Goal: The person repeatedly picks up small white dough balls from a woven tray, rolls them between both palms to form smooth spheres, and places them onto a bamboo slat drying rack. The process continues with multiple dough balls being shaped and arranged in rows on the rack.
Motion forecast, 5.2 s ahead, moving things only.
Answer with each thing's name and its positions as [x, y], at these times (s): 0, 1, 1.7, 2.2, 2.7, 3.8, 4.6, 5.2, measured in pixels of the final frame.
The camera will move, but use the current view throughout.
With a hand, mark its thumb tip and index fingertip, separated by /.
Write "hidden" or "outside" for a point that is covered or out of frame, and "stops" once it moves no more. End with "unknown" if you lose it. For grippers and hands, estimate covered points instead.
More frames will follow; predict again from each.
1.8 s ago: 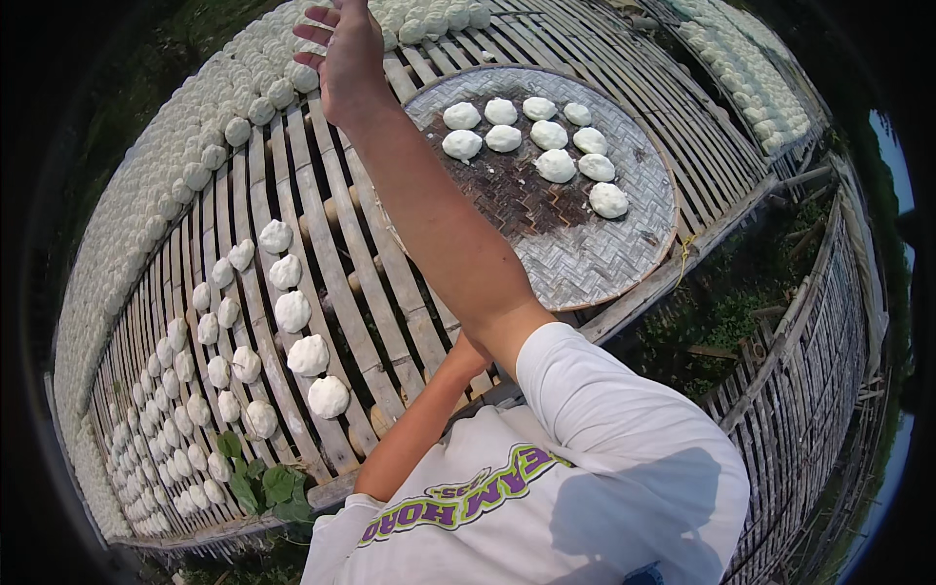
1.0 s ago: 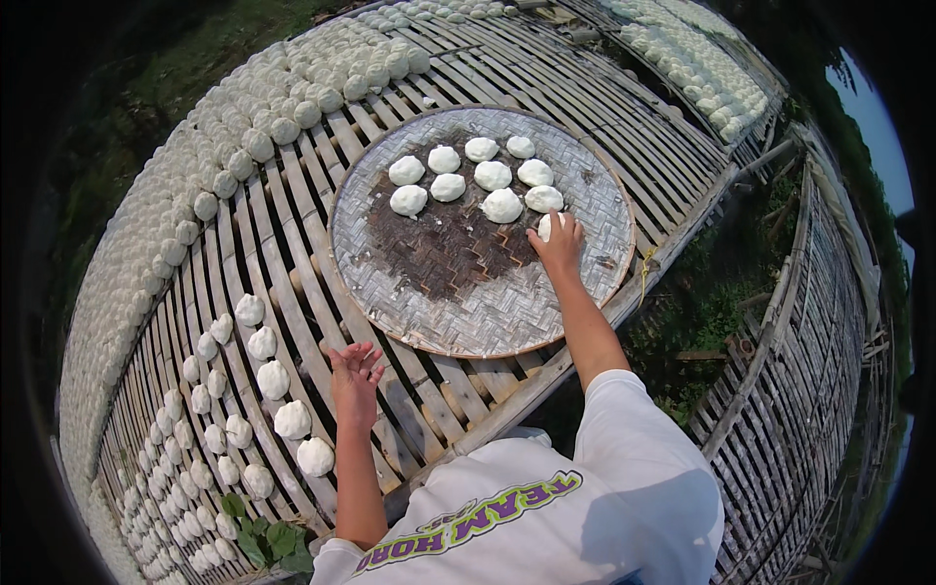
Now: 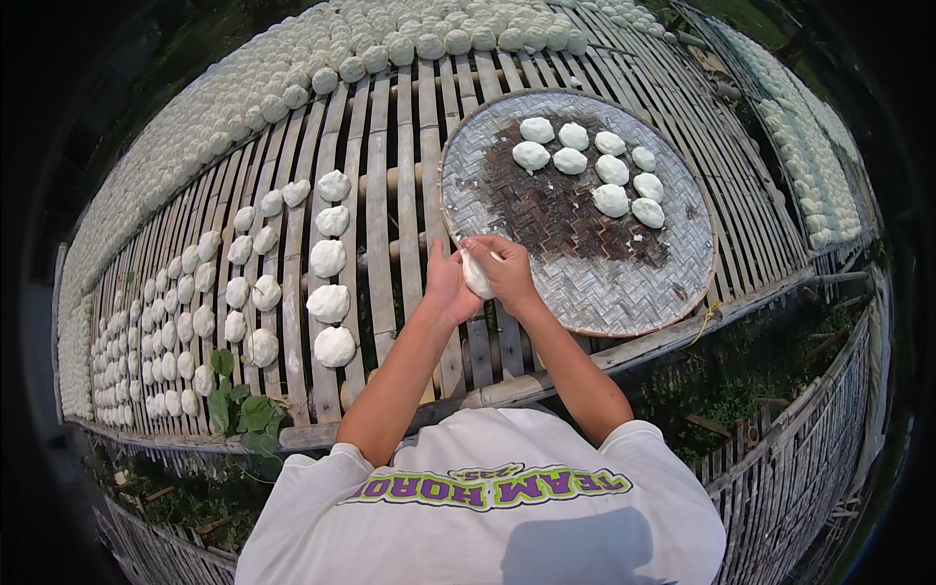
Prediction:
white dough ball: [477, 272] [438, 287] [395, 298] [401, 330] hidden [400, 340] stops
white dough ball: [611, 200] [611, 200] [611, 200] [611, 200] [611, 200] [593, 199] [491, 301] [469, 289]
left hand: [440, 240]/[480, 243] [399, 260]/[439, 251] [366, 257]/[411, 257] [319, 295]/[338, 289] [435, 328]/[420, 304] [409, 310]/[399, 299] [474, 263]/[508, 267] [436, 240]/[494, 236]
right hand: [474, 247]/[467, 237] [466, 260]/[452, 242] [382, 301]/[385, 266] [397, 351]/[388, 312] [562, 228]/[561, 220] [583, 201]/[597, 185] [499, 290]/[501, 266] [470, 287]/[476, 247]

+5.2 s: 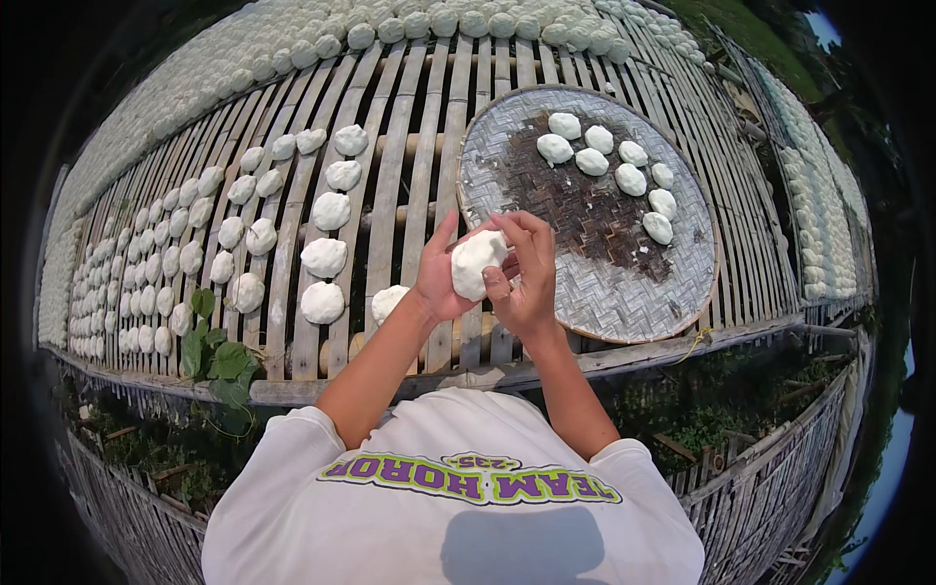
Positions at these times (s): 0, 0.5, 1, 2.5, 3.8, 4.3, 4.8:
white dough ball: [477, 265] [463, 264] [452, 258] [439, 250] [427, 253] [393, 235] [391, 259]
left hand: [452, 210]/[509, 217] [437, 208]/[482, 211] [425, 202]/[476, 207] [420, 206]/[470, 201] [419, 190]/[471, 193] [370, 196]/[415, 198] [335, 221]/[353, 217]
right hand: [482, 262]/[494, 223] [466, 248]/[466, 226] [461, 237]/[453, 217] [439, 249]/[441, 221] [402, 258]/[416, 218] [376, 247]/[381, 205] [385, 266]/[386, 231]

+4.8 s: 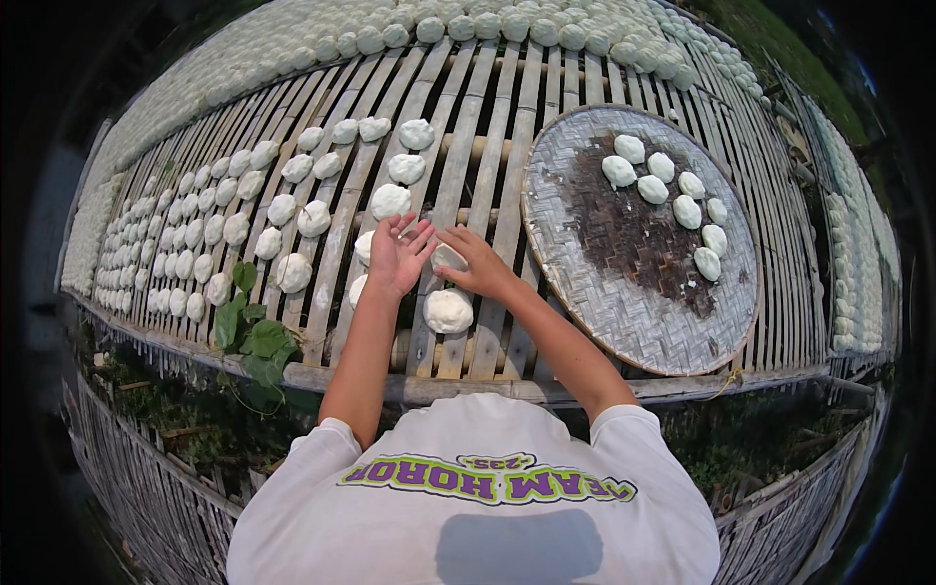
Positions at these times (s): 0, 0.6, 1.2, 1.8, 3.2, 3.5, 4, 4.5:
white dough ball: [708, 263] [716, 258] [713, 255] [705, 255] [546, 263] [540, 283] [540, 276] [537, 271]
left hand: [395, 214]/[413, 212] [476, 241]/[463, 216] [433, 228]/[428, 224] [471, 218]/[467, 210] [526, 213]/[576, 223] [520, 225]/[574, 234] [508, 215]/[552, 231] [497, 203]/[536, 213]
right hand: [440, 267]/[446, 231] [698, 259]/[706, 257] [693, 248]/[713, 258] [717, 255]/[708, 247] [520, 257]/[531, 219] [526, 260]/[527, 232] [554, 240]/[533, 225] [570, 238]/[543, 225]

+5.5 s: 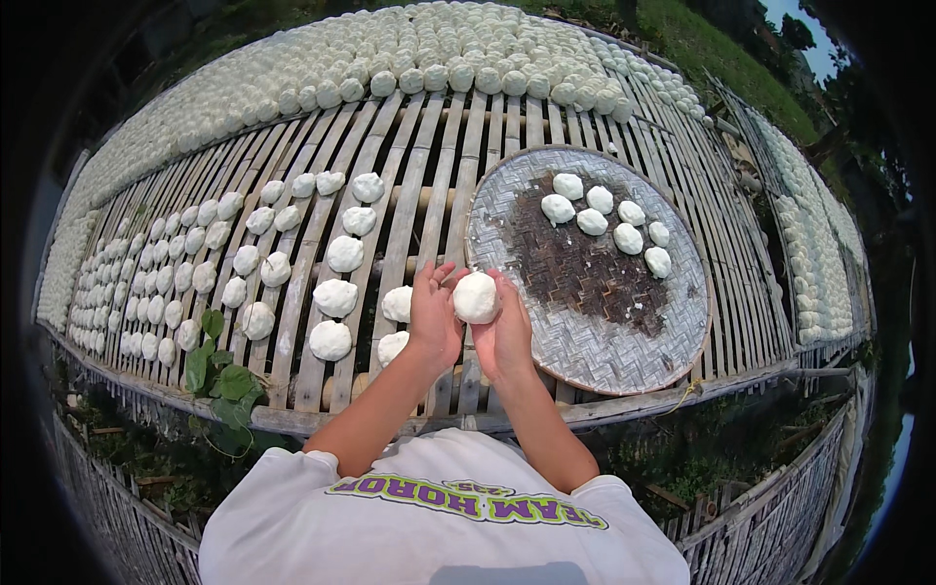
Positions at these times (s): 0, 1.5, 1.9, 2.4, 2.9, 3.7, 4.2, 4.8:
white dough ball: [475, 297] [426, 260] [404, 257] [411, 251] stops
white dough ball: [658, 262] [658, 262] [658, 262] [653, 255] [655, 262] [456, 325] [455, 287] [457, 299]
left hand: [429, 259]/[467, 263] [347, 258]/[371, 263] [336, 273]/[357, 276] [321, 288]/[338, 292] [329, 274]/[344, 276] [451, 276]/[493, 278] [436, 251]/[478, 248] [437, 250]/[487, 255]
right hand: [496, 282]/[483, 268] [422, 236]/[418, 239] [400, 278]/[393, 249] [638, 246]/[650, 237] [646, 260]/[657, 248] [500, 309]/[493, 282] [494, 303]/[504, 266] [496, 298]/[490, 269]

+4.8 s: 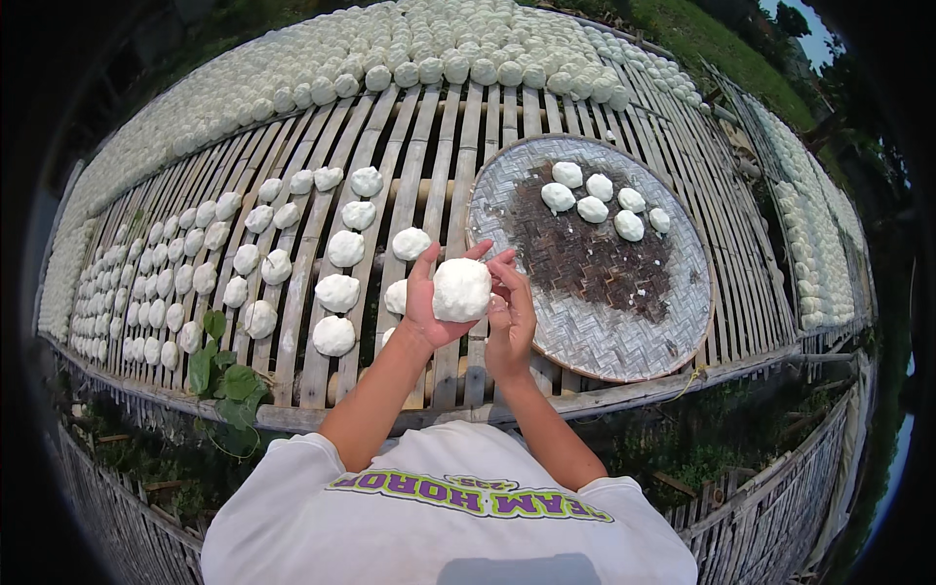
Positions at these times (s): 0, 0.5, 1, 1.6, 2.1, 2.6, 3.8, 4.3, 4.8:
white dough ball: [461, 290] [474, 304] [493, 295] [482, 287] [497, 275] [492, 277] [423, 195] [415, 206] [415, 206]
left hand: [439, 241]/[489, 245] [454, 235]/[494, 247] [455, 228]/[496, 232] [444, 244]/[492, 247] [447, 234]/[502, 240] [443, 239]/[485, 246] [343, 257]/[365, 258] [331, 274]/[345, 275] [330, 274]/[342, 274]
right hand: [500, 287]/[493, 258] [507, 269]/[494, 246] [531, 267]/[501, 246] [497, 257]/[478, 246] [525, 249]/[502, 239] [515, 263]/[496, 248] [409, 202]/[416, 183] [542, 191]/[559, 181] [533, 199]/[547, 184]

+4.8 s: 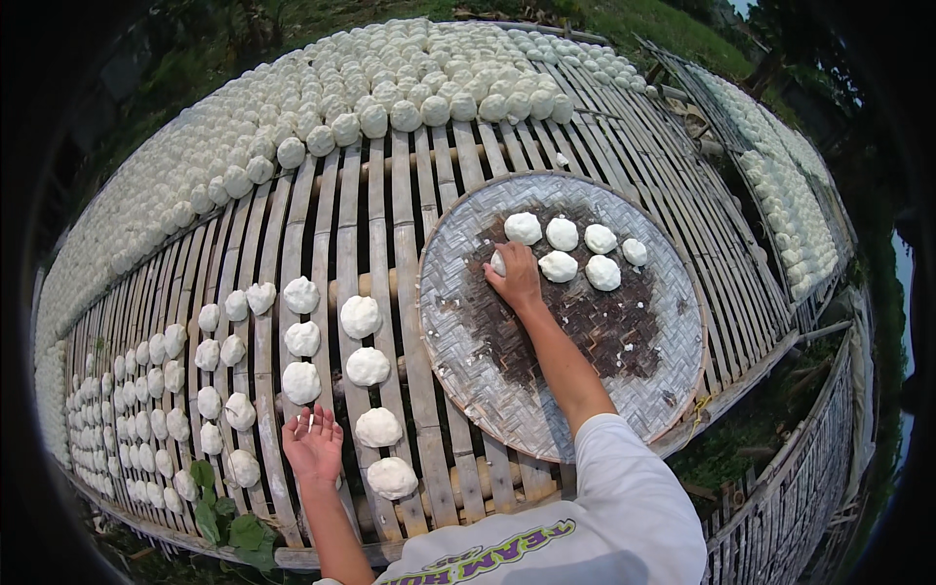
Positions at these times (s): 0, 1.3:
white dough ball: [503, 262] [427, 427]
left hand: [294, 416]/[306, 410] [369, 396]/[409, 370]
right hand: [490, 264]/[502, 244] [454, 404]/[432, 385]

